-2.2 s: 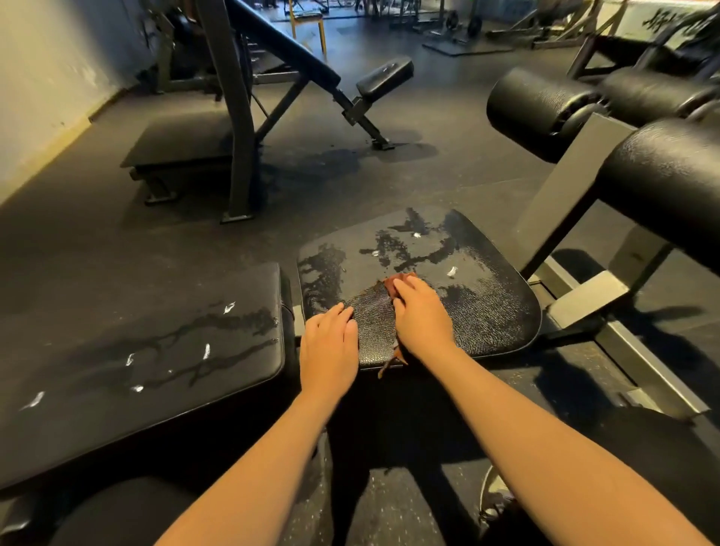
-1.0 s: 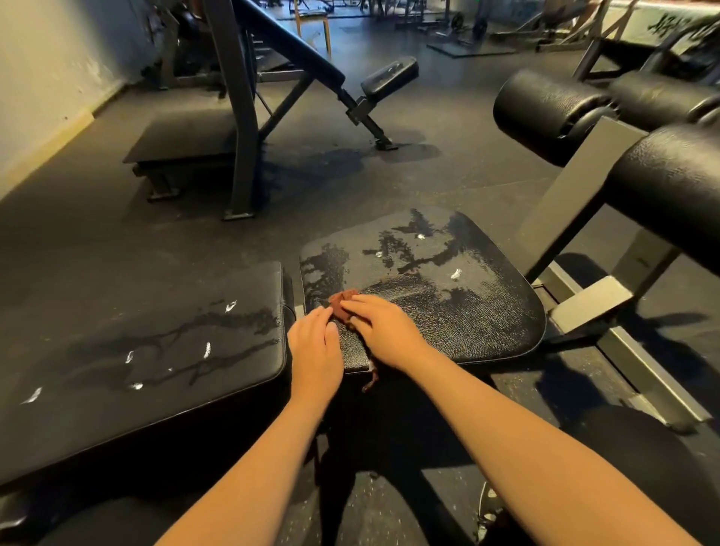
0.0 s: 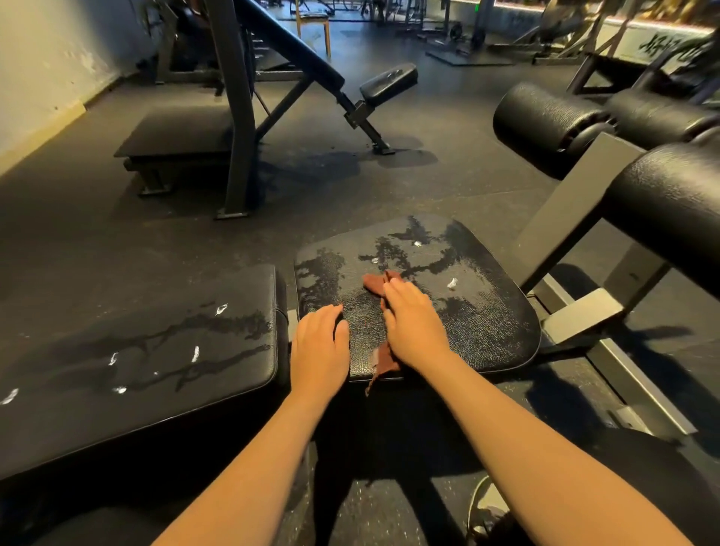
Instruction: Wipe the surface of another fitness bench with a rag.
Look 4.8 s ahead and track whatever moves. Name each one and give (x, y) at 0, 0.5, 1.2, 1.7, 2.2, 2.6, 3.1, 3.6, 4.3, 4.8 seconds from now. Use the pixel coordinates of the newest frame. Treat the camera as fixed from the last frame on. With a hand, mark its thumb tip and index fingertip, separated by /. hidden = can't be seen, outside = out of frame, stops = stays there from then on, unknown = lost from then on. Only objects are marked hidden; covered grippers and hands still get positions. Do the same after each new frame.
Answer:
reddish-brown rag: (381, 295) (336, 313) (338, 291) (296, 301) (307, 283) (313, 278) (309, 272) (298, 279) (315, 309) (355, 311)
left hand: (339, 319)/(340, 307) (321, 324)/(320, 309) (296, 321)/(299, 310) (310, 307)/(312, 286) (306, 284)/(301, 266) (309, 262)/(309, 258) (303, 261)/(305, 259) (321, 294)/(321, 278) (354, 311)/(368, 303) (338, 319)/(340, 306)
right hand: (386, 308)/(384, 290) (357, 322)/(339, 300) (346, 289)/(348, 271) (316, 283)/(304, 276) (323, 268)/(318, 263) (325, 265)/(318, 262) (322, 269)/(317, 263) (328, 266)/(323, 258) (359, 293)/(347, 288) (358, 318)/(350, 308)

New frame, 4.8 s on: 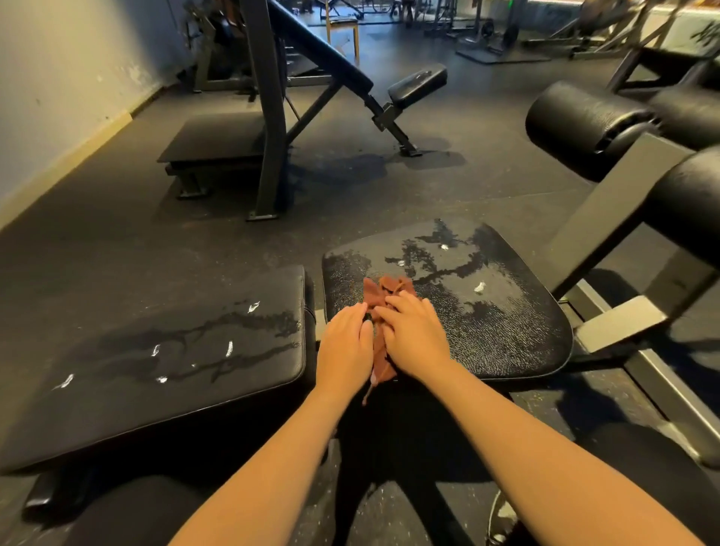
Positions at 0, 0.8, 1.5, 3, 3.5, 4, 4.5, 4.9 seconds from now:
reddish-brown rag: (381, 313) (441, 308) (496, 280) (430, 289) (426, 283) (393, 275) (399, 264) (374, 270)
left hand: (364, 320)/(366, 307) (425, 309)/(426, 302) (446, 296)/(444, 288) (418, 292)/(422, 287) (412, 288)/(419, 295) (374, 286)/(376, 278) (361, 275)/(358, 269) (360, 269)/(364, 270)
right hand: (384, 320)/(376, 310) (439, 334)/(428, 321) (485, 293)/(483, 277) (438, 303)/(426, 296) (433, 298)/(424, 285) (407, 291)/(395, 288) (414, 276)/(403, 276) (377, 280)/(361, 273)

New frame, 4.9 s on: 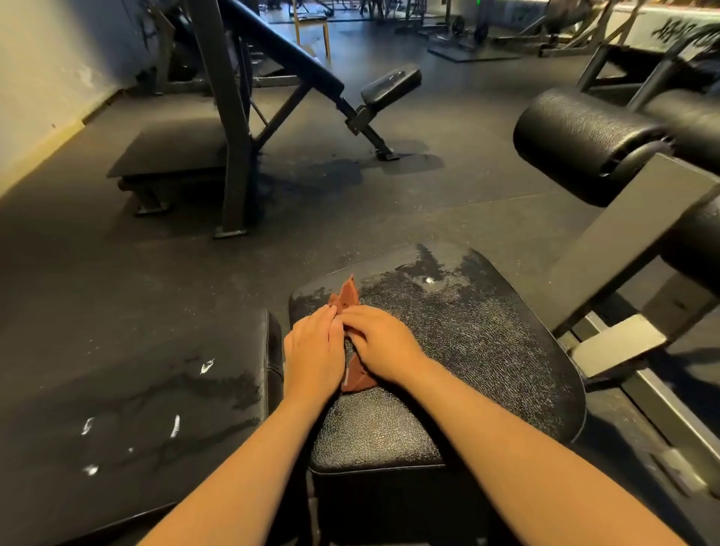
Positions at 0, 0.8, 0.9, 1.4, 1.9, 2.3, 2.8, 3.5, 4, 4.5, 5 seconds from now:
reddish-brown rag: (349, 317) (343, 309) (323, 318) (304, 304) (290, 321) (305, 296) (303, 323) (343, 332) (387, 324) (435, 291) (438, 292)
left hand: (331, 319)/(338, 315) (310, 339)/(306, 321) (306, 339)/(302, 319) (284, 316)/(290, 302) (274, 304)/(291, 289) (302, 296)/(299, 291) (306, 324)/(304, 311) (335, 330)/(349, 312) (376, 318)/(374, 306) (386, 308)/(387, 297) (388, 314)/(387, 309)
right hand: (353, 330)/(334, 321) (338, 332)/(331, 305) (326, 343)/(311, 319) (306, 308)/(297, 298) (283, 299)/(276, 285) (322, 295)/(317, 292) (326, 321)/(324, 322) (347, 340)/(336, 320) (395, 315)/(389, 294) (449, 299)/(447, 272) (448, 301)/(450, 276)

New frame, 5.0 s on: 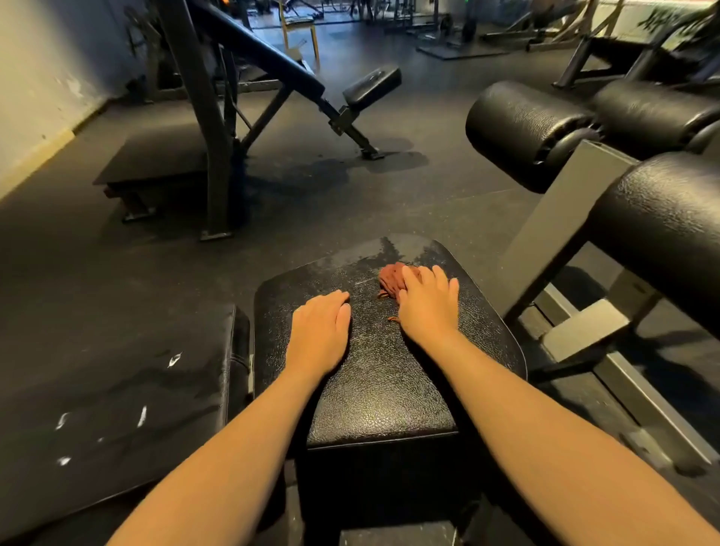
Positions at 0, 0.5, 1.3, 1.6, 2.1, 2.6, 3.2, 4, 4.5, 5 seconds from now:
reddish-brown rag: (395, 281) (403, 266) (369, 267) (355, 277) (354, 268) (359, 266) (351, 268) (393, 254) (423, 233) (421, 232)
left hand: (342, 303)/(346, 299) (344, 287)/(349, 280) (340, 277)/(345, 268) (331, 277)/(340, 268) (338, 278)/(352, 279) (339, 276)/(350, 274) (337, 277)/(351, 276) (350, 283)/(350, 272) (363, 255)/(361, 247) (371, 255)/(376, 248)
right hand: (404, 290)/(407, 266) (411, 276)/(418, 252) (373, 274)/(370, 256) (360, 280)/(350, 269) (350, 284)/(347, 271) (350, 289)/(347, 274) (351, 289)/(344, 264) (399, 266)/(400, 258) (418, 247)/(421, 241) (419, 244)/(418, 243)

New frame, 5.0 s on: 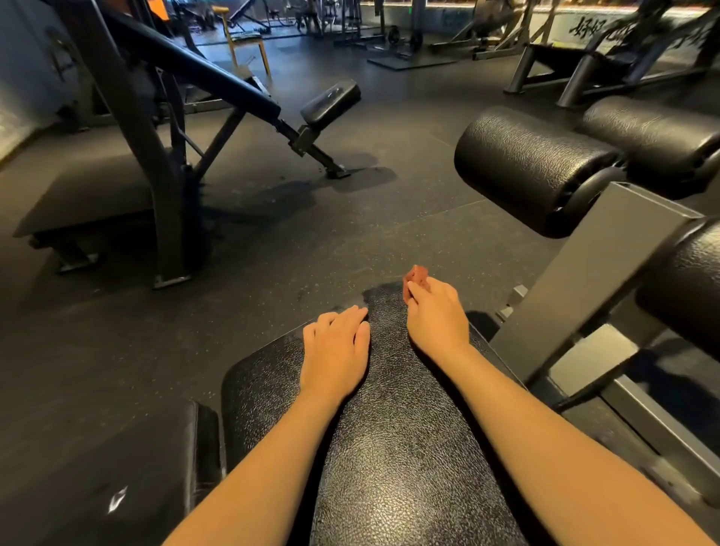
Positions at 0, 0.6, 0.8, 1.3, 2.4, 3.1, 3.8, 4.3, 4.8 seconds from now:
reddish-brown rag: (415, 283) (382, 293) (397, 278) (411, 284) (423, 293) (504, 375) (464, 375) (399, 320) (358, 303)
left hand: (363, 322)/(365, 308) (376, 307)/(387, 306) (382, 310)/(383, 299) (402, 310)/(411, 305) (417, 322)/(424, 312) (475, 419)/(472, 391) (411, 405)/(410, 384) (336, 359)/(335, 342) (294, 360)/(290, 344)
right hand: (416, 298)/(413, 294) (383, 316)/(372, 306) (406, 287)/(401, 278) (410, 304)/(408, 294) (426, 299)/(414, 294) (504, 387)/(493, 366) (469, 391)/(469, 351) (401, 335)/(405, 314) (357, 324)/(360, 308)

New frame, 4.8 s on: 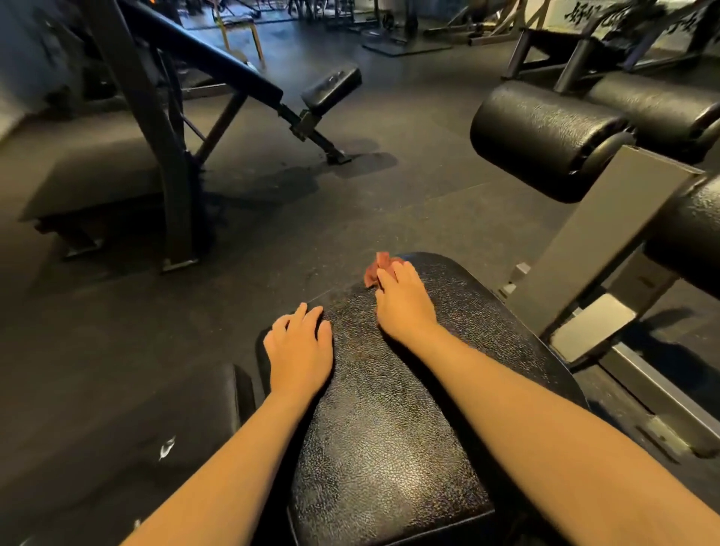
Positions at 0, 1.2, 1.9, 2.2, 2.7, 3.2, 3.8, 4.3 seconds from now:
reddish-brown rag: (380, 270) (311, 287) (305, 304) (238, 349) (264, 338) (269, 352) (264, 355) (280, 404)
left hand: (323, 322)/(317, 309) (299, 311)/(322, 313) (258, 378)/(254, 357) (247, 369)/(248, 343) (261, 352)/(266, 340) (260, 360)/(264, 328) (263, 358)/(272, 344) (277, 413)/(282, 390)
right hand: (380, 289)/(382, 276) (321, 305)/(313, 296) (305, 323)/(303, 311) (256, 352)/(245, 333) (292, 363)/(294, 344) (290, 385)/(287, 367) (284, 386)/(283, 373) (299, 410)/(295, 396)

